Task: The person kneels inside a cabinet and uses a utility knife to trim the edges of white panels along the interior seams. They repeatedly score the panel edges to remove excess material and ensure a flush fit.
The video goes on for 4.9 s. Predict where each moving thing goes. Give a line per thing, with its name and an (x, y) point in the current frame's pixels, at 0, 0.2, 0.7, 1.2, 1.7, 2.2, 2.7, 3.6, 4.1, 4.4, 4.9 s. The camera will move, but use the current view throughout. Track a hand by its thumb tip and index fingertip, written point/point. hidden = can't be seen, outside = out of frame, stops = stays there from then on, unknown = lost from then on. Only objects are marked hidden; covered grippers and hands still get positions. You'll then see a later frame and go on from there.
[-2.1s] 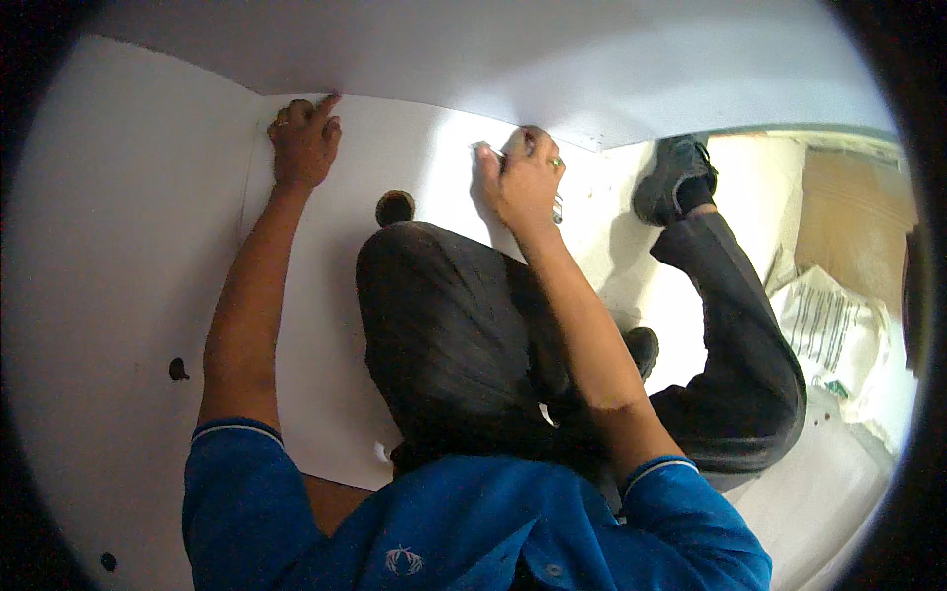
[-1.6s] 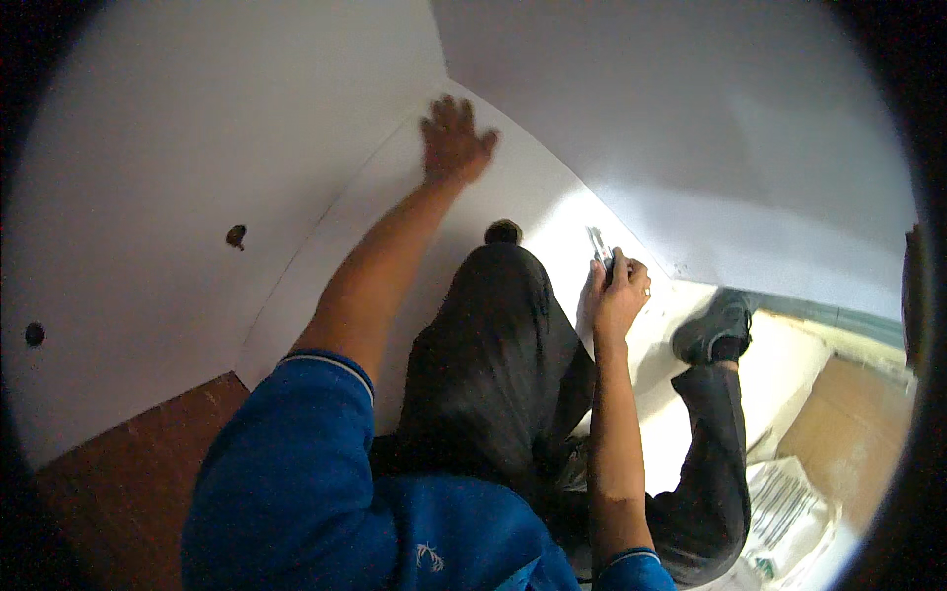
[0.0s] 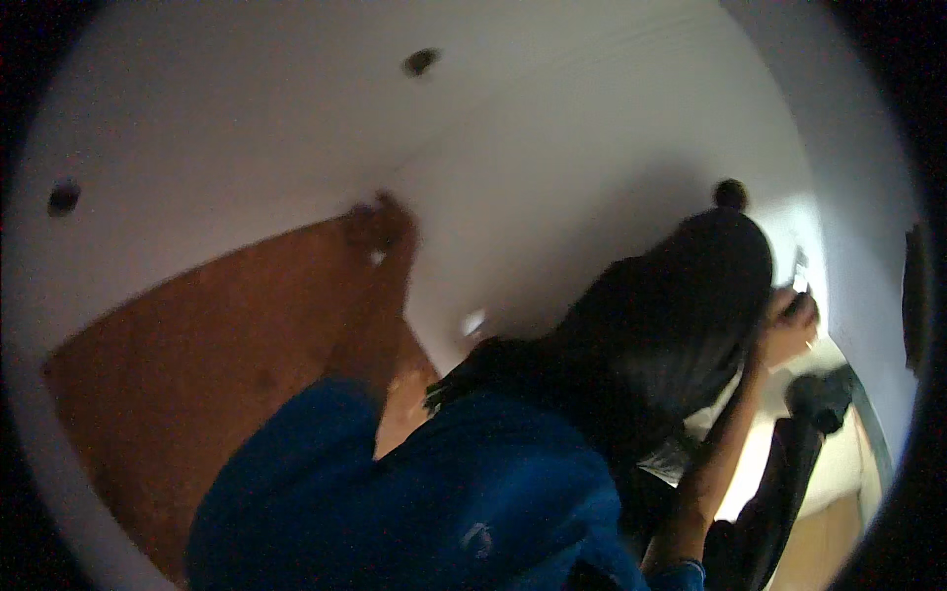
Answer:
gray utility knife: (799, 294) (782, 292) (783, 297) (783, 281) (781, 277) (778, 254) (782, 362) (798, 191) (708, 92) (759, 135) (777, 136)
left hand: (366, 196)/(339, 207) (348, 198)/(325, 208) (344, 190)/(325, 199) (366, 190)/(346, 192) (642, 112)/(639, 65) (550, 155)/(555, 112) (559, 144)/(564, 104) (794, 220)/(794, 200) (719, 113)/(729, 97) (760, 149)/(770, 132) (772, 140)/(778, 127)
right hand: (791, 289)/(808, 287) (778, 284)/(798, 282) (780, 291)/(801, 291) (780, 274)/(799, 277) (775, 275)/(792, 274) (779, 262)/(795, 259) (783, 356)/(794, 358) (820, 212)/(810, 187) (742, 190)/(781, 180) (741, 194)/(780, 193) (741, 194)/(780, 194)

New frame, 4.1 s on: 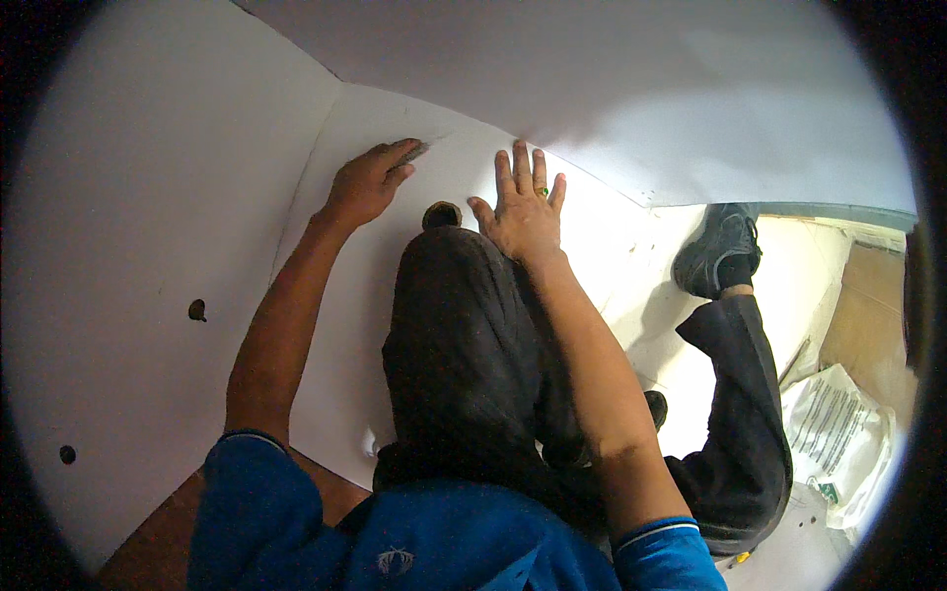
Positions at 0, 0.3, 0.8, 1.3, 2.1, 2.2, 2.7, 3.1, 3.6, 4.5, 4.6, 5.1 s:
gray utility knife: (397, 155) (460, 141) (474, 126) (426, 111) (472, 125) (472, 123) (467, 128) (499, 137) (424, 112) (438, 118) (434, 114) (480, 131)
left hand: (410, 165)/(411, 142) (462, 154)/(464, 130) (465, 136)/(465, 119) (423, 120)/(428, 102) (465, 134)/(460, 120) (462, 132)/(457, 119) (458, 136)/(455, 120) (485, 144)/(482, 130) (423, 122)/(418, 109) (437, 128)/(432, 112) (431, 123)/(424, 106) (472, 142)/(465, 126)

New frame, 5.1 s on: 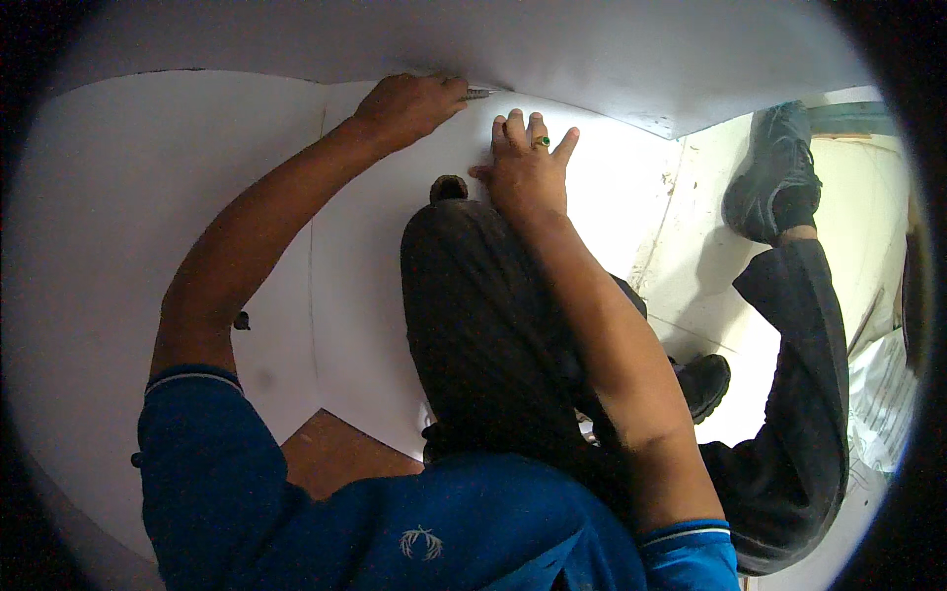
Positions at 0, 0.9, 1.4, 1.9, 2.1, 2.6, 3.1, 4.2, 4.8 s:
gray utility knife: (466, 95) (466, 93) (414, 95) (442, 90) (441, 89) (365, 97) (348, 176) (471, 96) (431, 91)
left hand: (460, 109)/(449, 94) (451, 103)/(445, 88) (406, 104)/(401, 90) (435, 104)/(425, 88) (433, 102)/(424, 88) (367, 107)/(356, 96) (361, 175)/(342, 177) (469, 109)/(459, 90) (434, 101)/(414, 90)
right hand: (478, 167)/(503, 118) (478, 168)/(501, 118) (474, 172)/(498, 122) (482, 169)/(505, 119) (479, 168)/(502, 117) (476, 166)/(498, 116) (408, 163)/(391, 125) (478, 173)/(492, 124) (477, 166)/(500, 120)

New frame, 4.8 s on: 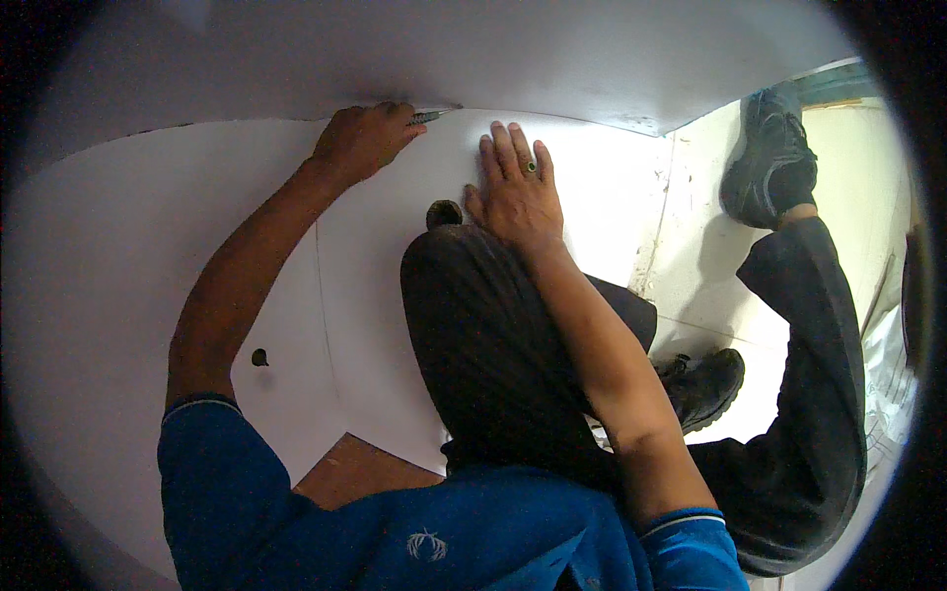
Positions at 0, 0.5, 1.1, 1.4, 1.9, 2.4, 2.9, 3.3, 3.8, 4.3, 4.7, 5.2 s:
gray utility knife: (416, 118) (464, 115) (407, 122) (389, 141) (434, 119) (404, 118) (397, 124) (417, 116) (381, 118) (432, 120) (398, 119) (419, 120)
left hand: (420, 128)/(400, 119) (465, 130)/(441, 117) (415, 128)/(402, 115) (390, 152)/(374, 137) (437, 131)/(420, 117) (400, 130)/(383, 119) (401, 136)/(387, 122) (416, 129)/(403, 115) (386, 129)/(372, 116) (432, 131)/(417, 117) (403, 132)/(387, 119) (421, 131)/(404, 118)
right hand: (470, 186)/(487, 137) (479, 178)/(504, 135) (486, 175)/(503, 133) (485, 170)/(497, 124) (493, 169)/(493, 120) (494, 172)/(496, 124) (477, 171)/(467, 126) (486, 168)/(472, 120) (488, 164)/(484, 120) stops

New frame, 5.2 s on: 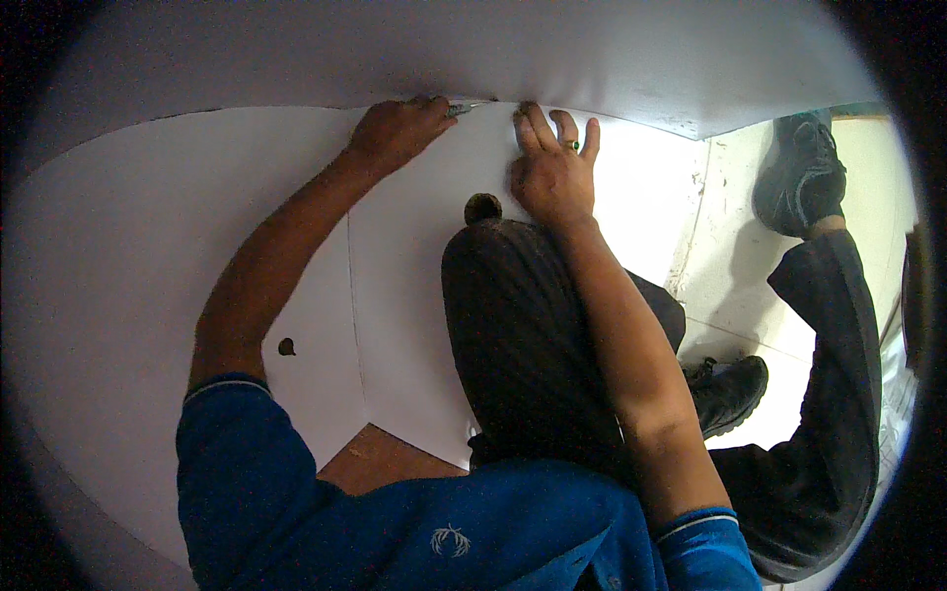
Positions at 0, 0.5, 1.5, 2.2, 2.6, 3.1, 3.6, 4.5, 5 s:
gray utility knife: (450, 111) (374, 119) (438, 185) (410, 118) (365, 100) (366, 95) (373, 95) (462, 92) (493, 89)
left hand: (452, 122)/(435, 108) (378, 131)/(364, 119) (464, 211)/(423, 176) (395, 230)/(375, 207) (390, 231)/(370, 208) (394, 225)/(374, 204) (392, 228)/(374, 205) (393, 223)/(379, 203) (396, 221)/(382, 199)
right hand: (527, 158)/(523, 113) (527, 160)/(526, 115) (499, 163)/(502, 151) (412, 132)/(428, 119) (373, 110)/(385, 98) (382, 103)/(382, 92) (393, 108)/(390, 94) (485, 106)/(480, 90) (519, 107)/(508, 86)

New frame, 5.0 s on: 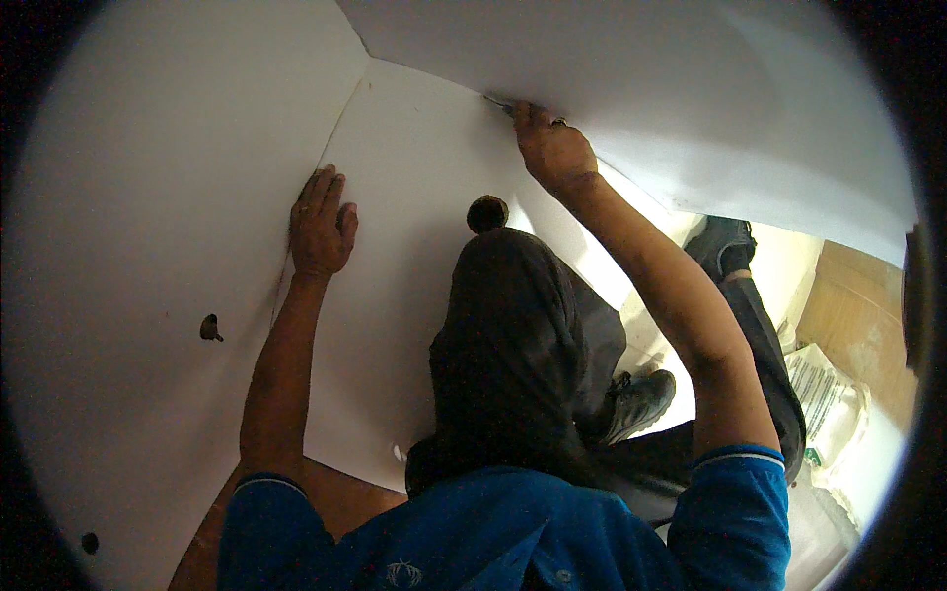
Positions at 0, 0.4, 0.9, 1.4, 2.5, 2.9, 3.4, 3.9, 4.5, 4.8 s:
gray utility knife: (513, 109) (539, 127) (593, 157) (566, 154) (491, 101) (410, 69) (471, 89) (473, 98) (430, 80) (459, 108)
left hand: (349, 206)/(340, 177) (348, 207)/(337, 178) (342, 195)/(335, 171) (559, 199)/(558, 141) (484, 109)/(477, 93) (405, 84)/(402, 69) (466, 98)/(459, 81) (462, 103)/(458, 87) (421, 94)/(415, 75) (463, 121)/(451, 99)
right hand: (530, 134)/(528, 113) (560, 154)/(554, 126) (591, 169)/(596, 154) (564, 151)/(563, 158) (514, 168)/(547, 133) (509, 169)/(539, 132) (500, 164)/(519, 124) (504, 166)/(523, 125) (503, 168)/(525, 126) (507, 164)/(536, 128)

